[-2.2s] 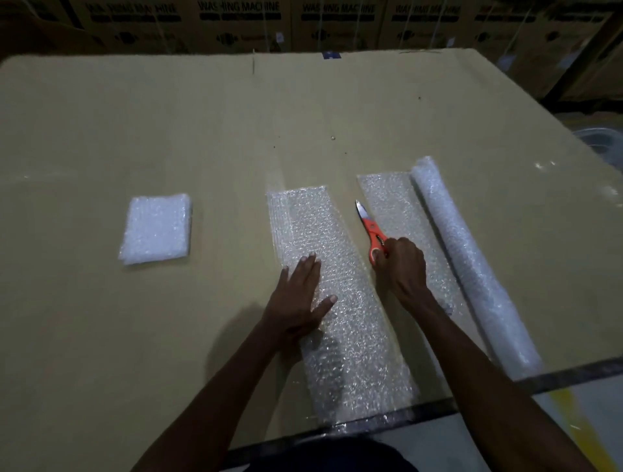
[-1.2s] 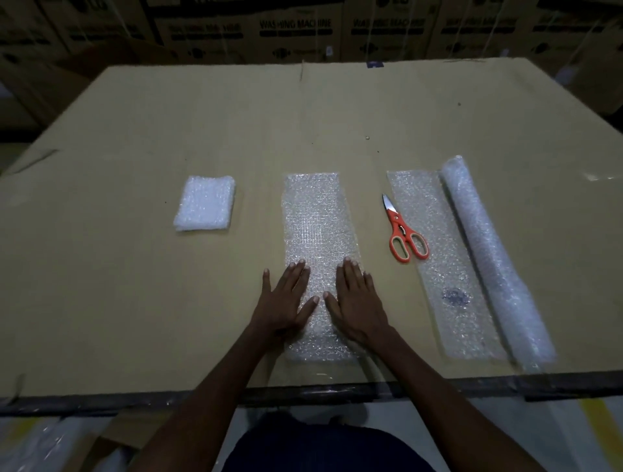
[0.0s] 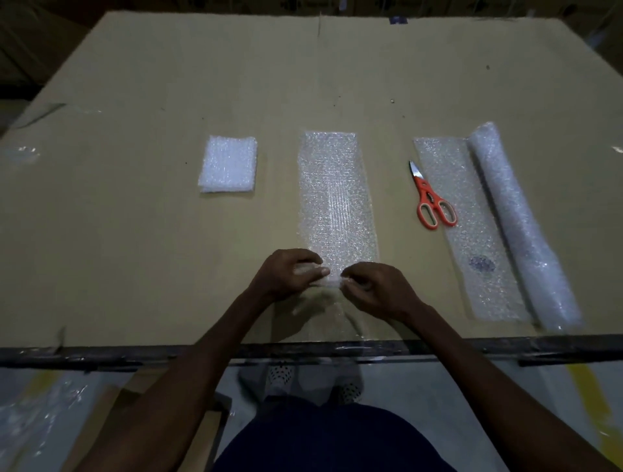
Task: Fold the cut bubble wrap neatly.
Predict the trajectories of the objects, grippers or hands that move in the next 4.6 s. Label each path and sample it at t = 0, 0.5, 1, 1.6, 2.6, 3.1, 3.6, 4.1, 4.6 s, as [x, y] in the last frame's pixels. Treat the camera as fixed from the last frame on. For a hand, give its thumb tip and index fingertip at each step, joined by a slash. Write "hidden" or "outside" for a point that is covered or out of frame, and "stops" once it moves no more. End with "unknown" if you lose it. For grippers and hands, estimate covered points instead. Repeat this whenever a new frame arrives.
cut bubble wrap strip: [337, 209] [338, 200] [332, 179] [332, 171] [328, 167] [329, 167] [328, 165] [318, 160] [319, 157]
left hand: [325, 270]/[321, 265] [306, 227]/[310, 224] [303, 166]/[304, 165] [305, 132]/[304, 132] [319, 174]/[314, 160] [313, 179]/[306, 163] [316, 203]/[315, 194] [315, 181]/[317, 176] [295, 144]/[292, 142]
right hand: [344, 283]/[343, 279] [372, 234]/[371, 231] [364, 173]/[363, 173] [362, 138]/[362, 135] [328, 174]/[335, 157] [338, 174]/[354, 152] [342, 205]/[343, 199] [348, 179]/[351, 177] [338, 141]/[342, 135]

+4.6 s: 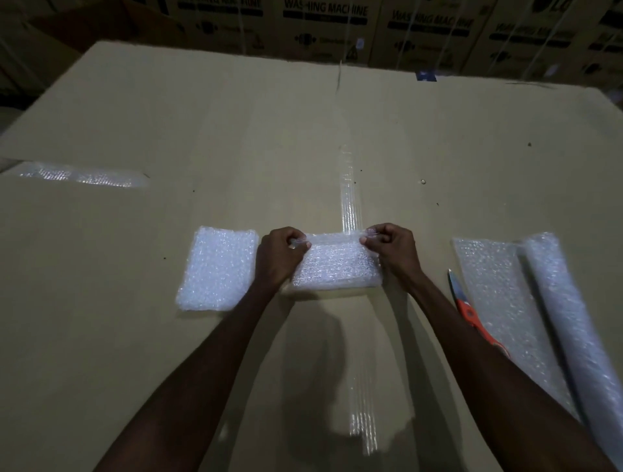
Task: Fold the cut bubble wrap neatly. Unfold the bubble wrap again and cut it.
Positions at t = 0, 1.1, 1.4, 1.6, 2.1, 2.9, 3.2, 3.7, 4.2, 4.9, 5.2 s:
cut bubble wrap strip: [336, 261] [347, 272] [344, 259] [335, 250] [244, 248] [222, 261] [227, 260] [228, 263] [219, 263] stops
bubble wrap roll: [567, 331] [567, 331] [567, 331] [567, 331] [567, 331] [567, 331] [567, 331] [567, 331] [567, 331] [566, 373] [559, 381]
left hand: [307, 243]/[304, 239] [336, 287]/[320, 281] [331, 260]/[292, 241] [313, 250]/[316, 246] [219, 248]/[213, 250] [198, 254]/[197, 237] [206, 274]/[208, 253] [206, 275]/[200, 239] [381, 344]/[374, 316] [570, 410]/[529, 357] [544, 404]/[504, 350]
right hand: [362, 242]/[367, 235] [354, 268]/[359, 268] [354, 257]/[353, 254] [349, 249]/[344, 243] [263, 253]/[270, 249] [224, 257]/[239, 236] [221, 270]/[236, 241] [232, 267]/[259, 235] [439, 345]/[453, 320] [574, 435]/[580, 395] [591, 412]/[593, 368]

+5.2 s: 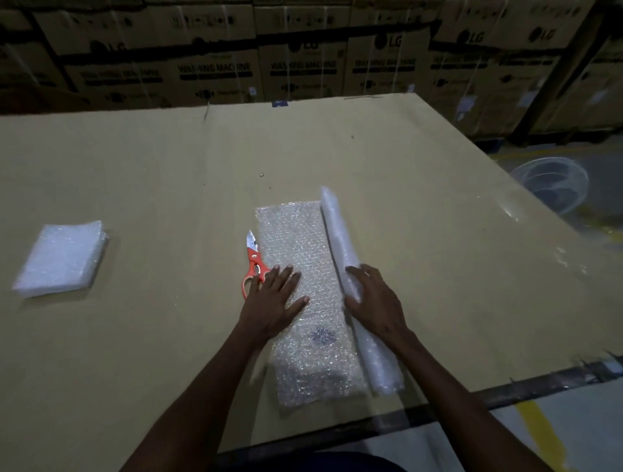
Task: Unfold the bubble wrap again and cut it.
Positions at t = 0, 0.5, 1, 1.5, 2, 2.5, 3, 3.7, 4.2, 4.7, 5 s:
orange-handled scissors: [255, 264] [255, 264] [255, 264] [255, 264] [255, 264] [211, 266] [217, 258] [298, 380] [301, 471] outside [307, 466]
bubble wrap roll: [339, 287] [319, 291] [329, 287] [326, 287] [316, 285] stops
left hand: [306, 297]/[298, 274] [264, 295]/[259, 270] [285, 302]/[277, 270] [280, 300]/[274, 269] [219, 288]/[219, 268] [178, 305]/[184, 288] [182, 313]/[187, 293] [252, 362]/[249, 324] [261, 350]/[248, 321] [272, 351]/[257, 317] [270, 351]/[256, 316]
right hand: [348, 298]/[349, 268] [334, 280]/[341, 280] [362, 280]/[360, 259] [355, 285]/[368, 258] [260, 280]/[276, 261] [203, 284]/[223, 274] [211, 267]/[213, 271] [282, 382]/[283, 399] outside outside outside

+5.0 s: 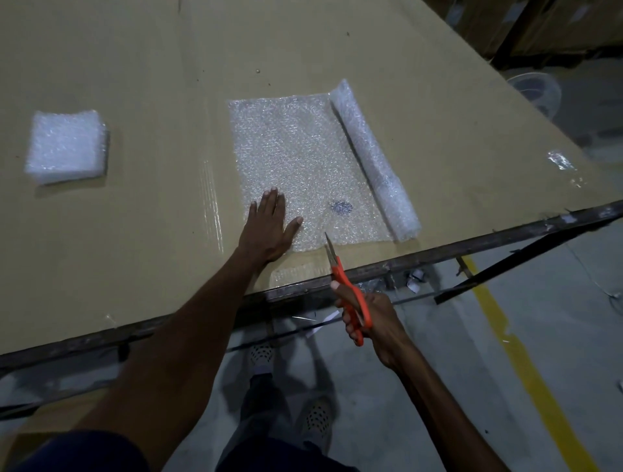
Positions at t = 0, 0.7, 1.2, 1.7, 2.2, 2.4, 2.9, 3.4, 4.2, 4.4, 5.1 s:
orange-handled scissors: [345, 284] [343, 286] [339, 271] [336, 267] [336, 267] [337, 269] [335, 260] [331, 252] [324, 236] [326, 237] [320, 221]
right hand: [332, 287]/[335, 308] [332, 295]/[341, 315] [324, 272]/[331, 296] [323, 271]/[330, 291] [323, 271]/[332, 290] [324, 273]/[330, 294] [319, 262]/[324, 283] [315, 256]/[324, 276] [308, 237]/[318, 258] [310, 239]/[319, 260] [303, 223]/[319, 243]

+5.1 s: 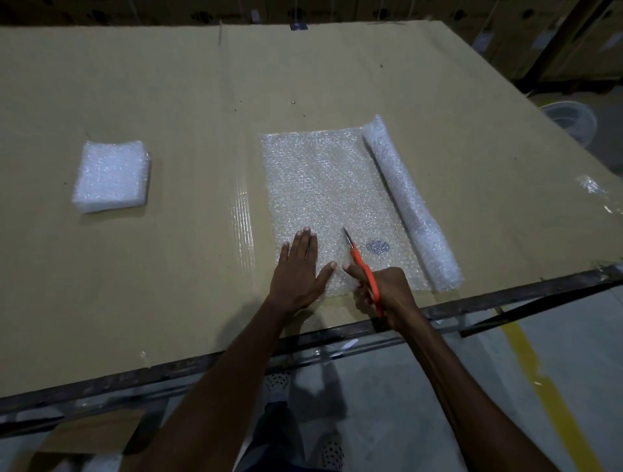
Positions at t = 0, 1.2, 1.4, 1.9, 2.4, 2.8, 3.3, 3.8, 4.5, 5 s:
orange-handled scissors: [362, 267] [359, 245] [358, 245] [352, 235] [348, 224] [348, 220] [346, 214] [343, 207] [340, 201] [338, 191]
left hand: [332, 263]/[312, 234] [323, 224]/[308, 200] [323, 224]/[308, 200] [324, 224]/[307, 197] [324, 224]/[308, 194] [324, 223]/[308, 194] [318, 191]/[306, 170] stops
right hand: [343, 266]/[358, 287] [341, 245]/[353, 266] [339, 249]/[357, 270] [336, 235]/[348, 256] [334, 226]/[350, 248] [332, 221]/[348, 246] [332, 217]/[346, 239] [328, 208]/[345, 232] [326, 202]/[339, 226] [324, 194]/[339, 215]

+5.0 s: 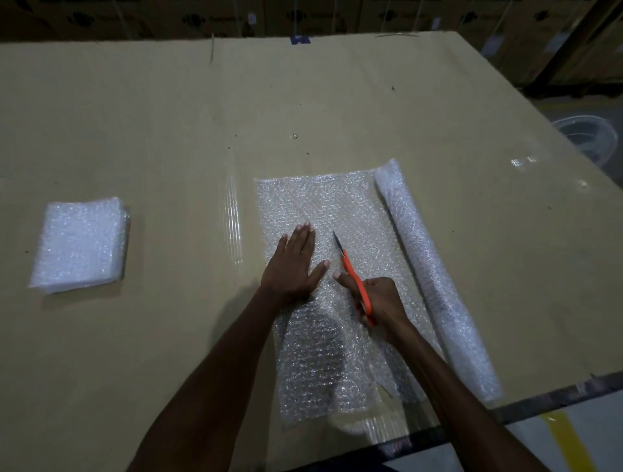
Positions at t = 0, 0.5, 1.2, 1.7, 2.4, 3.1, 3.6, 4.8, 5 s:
orange-handled scissors: [352, 272] [350, 265] [349, 256] [344, 245] [341, 240] [337, 226] [334, 220] [330, 207] [329, 206]
bubble wrap roll: [380, 282] [381, 279] [383, 277] [385, 275] [385, 269] [381, 259] [379, 257] stops
left hand: [325, 261]/[311, 229] [326, 262]/[310, 229] [326, 262]/[310, 230] [325, 263]/[309, 233] [316, 230]/[301, 209] [313, 227]/[299, 202] stops
right hand: [334, 276]/[354, 303] [330, 262]/[352, 292] [329, 253]/[350, 282] [324, 244]/[344, 271] [324, 238]/[341, 265] [318, 223]/[337, 251] [318, 219]/[335, 246] [311, 203]/[326, 227] [311, 203]/[327, 226]

